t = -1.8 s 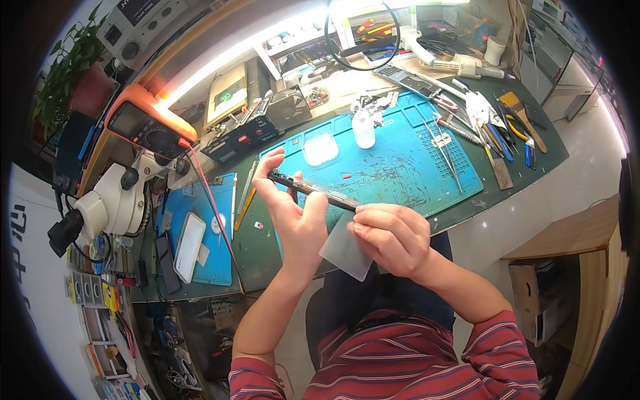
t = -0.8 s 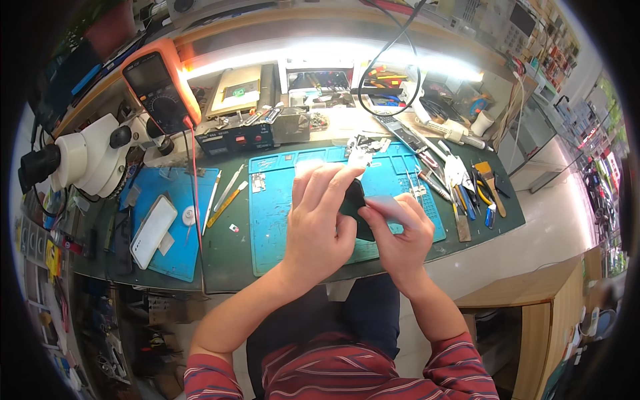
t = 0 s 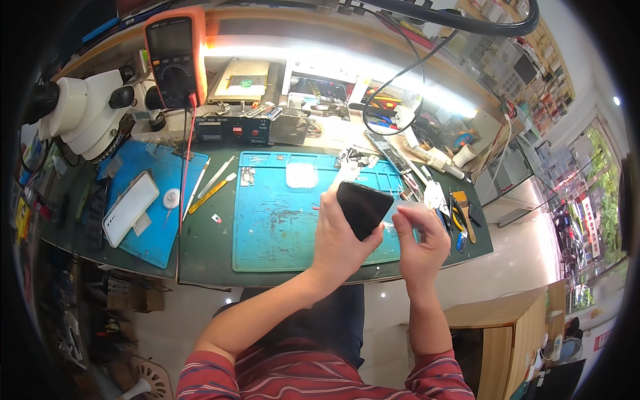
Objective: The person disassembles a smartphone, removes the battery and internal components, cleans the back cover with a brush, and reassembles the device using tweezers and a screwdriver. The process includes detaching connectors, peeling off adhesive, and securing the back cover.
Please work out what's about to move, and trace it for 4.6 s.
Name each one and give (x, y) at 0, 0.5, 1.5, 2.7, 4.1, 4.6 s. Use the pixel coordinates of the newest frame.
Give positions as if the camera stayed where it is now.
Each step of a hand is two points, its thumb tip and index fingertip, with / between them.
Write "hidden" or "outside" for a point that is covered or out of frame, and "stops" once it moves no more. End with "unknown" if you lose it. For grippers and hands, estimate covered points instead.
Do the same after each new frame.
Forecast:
black smartphone frame: (364, 206) (375, 213) (377, 215) (402, 219) (352, 216) (350, 219)
phone display panel with gray backing: (363, 209) (373, 216) (376, 218) (402, 221) (351, 219) (349, 221)
translucent plastic pry card: (408, 208) (417, 209) (411, 209) (398, 194) (394, 228) (377, 213)
left hand: (375, 225)/(335, 180) (379, 231)/(354, 189) (379, 234)/(356, 189) (391, 237)/(384, 195) (329, 222)/(332, 179) (330, 224)/(334, 183)
right hand: (393, 216)/(398, 208) (400, 218)/(401, 205) (397, 213)/(395, 199) (403, 202)/(402, 195) (380, 230)/(382, 223) (366, 217)/(368, 210)

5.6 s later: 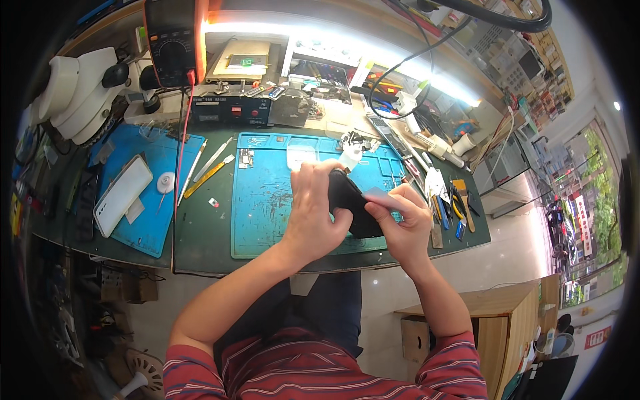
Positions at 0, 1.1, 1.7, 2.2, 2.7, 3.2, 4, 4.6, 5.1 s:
black smartphone frame: (354, 205) (352, 206) (352, 207) (354, 208) (356, 211) (352, 208) (319, 205) (266, 148) (274, 162)
translucent plastic pry card: (383, 199) (377, 206) (377, 202) (379, 200) (374, 192) (379, 217) (389, 199) stops
left hand: (336, 207)/(339, 166) (336, 209)/(341, 168) (335, 211)/(339, 169) (336, 213)/(343, 170) (340, 213)/(346, 171) (356, 198)/(333, 156) (315, 194)/(307, 140) (249, 166)/(241, 104) (258, 192)/(252, 106)
right hand: (367, 208)/(368, 196) (366, 211)/(366, 199) (363, 207)/(365, 196) (362, 202)/(365, 192) (359, 195)/(362, 186) (375, 227)/(377, 218) (395, 196)/(426, 172) (274, 192)/(285, 133) (277, 207)/(289, 137)

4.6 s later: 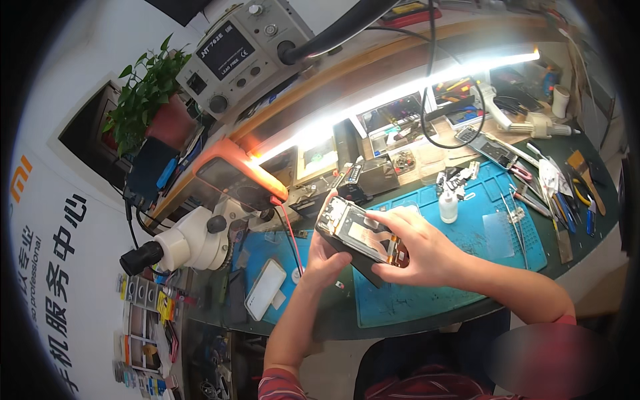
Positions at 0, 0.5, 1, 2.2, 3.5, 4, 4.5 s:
black smartphone frame: (362, 233) (367, 244) (378, 249) (414, 239) (427, 279) (428, 278) (432, 281)
phone display panel with gray backing: hidden hidden hidden (318, 264) (251, 312) (318, 277) (318, 277)
left hand: (349, 256)/(331, 196) (361, 277)/(337, 200) (379, 287)/(357, 209) (323, 290)/(348, 242) (252, 329)/(224, 318) (300, 298)/(263, 288) (367, 292)/(372, 270)
right hand: (377, 272)/(372, 214) (384, 282)/(371, 222) (365, 281)/(372, 220) (418, 237)/(395, 238) (418, 260)/(411, 248) (416, 266)/(410, 252) (502, 216)/(501, 204)

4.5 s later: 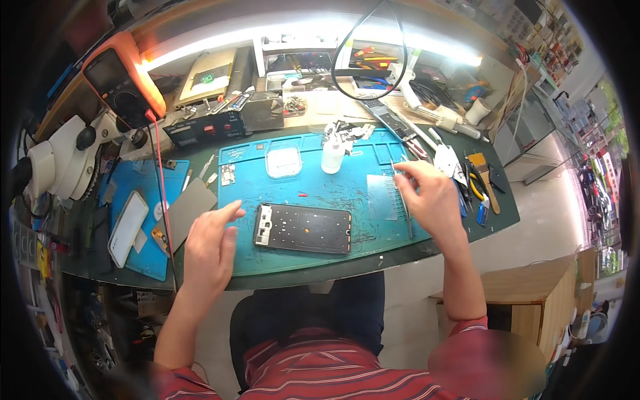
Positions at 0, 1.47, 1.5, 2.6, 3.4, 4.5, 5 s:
black smartphone frame: (303, 229) (303, 229) (303, 229) (303, 229) (302, 244) (303, 238) (303, 239)
metal tweezers: (406, 208) (433, 213) (425, 217) (319, 203) (349, 200) (325, 217) (321, 219)
left hand: (233, 235)/(241, 210) (233, 232)/(237, 215) (234, 235)/(240, 218) (300, 279)/(270, 211) (284, 263)/(306, 208) (286, 267)/(274, 224) (286, 265)/(275, 225)
right hand: (392, 181)/(392, 170) (449, 204)/(452, 203) (437, 211)/(440, 210) (323, 217)/(315, 202) (335, 203)/(328, 190) (314, 222)/(305, 211) (310, 223)/(298, 211)

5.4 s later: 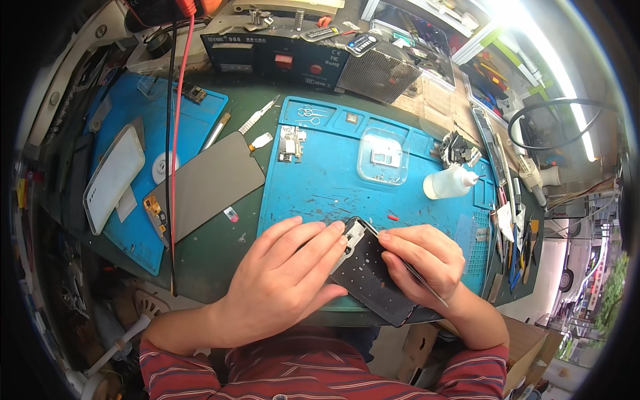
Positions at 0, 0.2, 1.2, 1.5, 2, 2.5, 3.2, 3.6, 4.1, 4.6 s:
metal tweezers: (409, 268) (408, 268) (398, 263) (398, 259) (423, 278) (406, 261) (404, 265) (408, 252) (428, 244) (406, 268)
right hand: (385, 253)/(385, 238) (384, 253)/(383, 238) (379, 252)/(377, 237) (381, 248)/(378, 233) (390, 278)/(380, 268) (383, 250)/(385, 239) (380, 248)/(381, 235) (385, 249)/(386, 239) (400, 240)/(398, 228) (373, 258)/(371, 245)

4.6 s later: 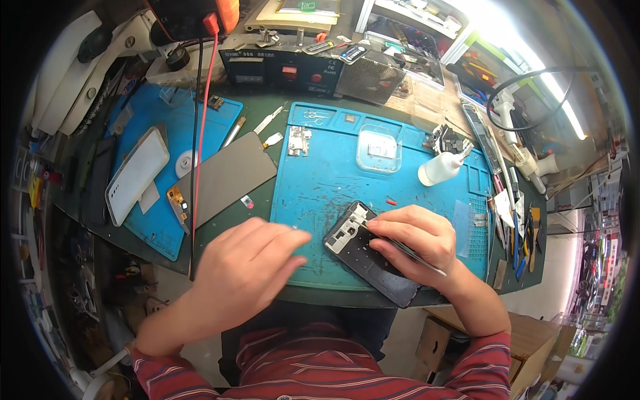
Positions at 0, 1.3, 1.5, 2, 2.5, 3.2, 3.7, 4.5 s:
metal tweezers: (406, 249) (499, 252) stops
yellow-handled craft knife: hidden (506, 223) (504, 222) (507, 222) (536, 246) (465, 304) (451, 303) (451, 303)
left hand: (299, 265)/(293, 252) (275, 257)/(297, 249) (270, 251)/(299, 232) (285, 243)/(312, 225) (301, 249)/(326, 233) (357, 311)/(371, 259) (366, 315)/(370, 264) (364, 310)/(367, 264)
right hand: (375, 242)/(372, 226) (508, 246)/(511, 247) (501, 243)/(506, 246) (507, 240)/(513, 241) (537, 254)/(538, 253) (442, 302)/(447, 281) (434, 304)/(437, 291) (433, 298)/(436, 287)

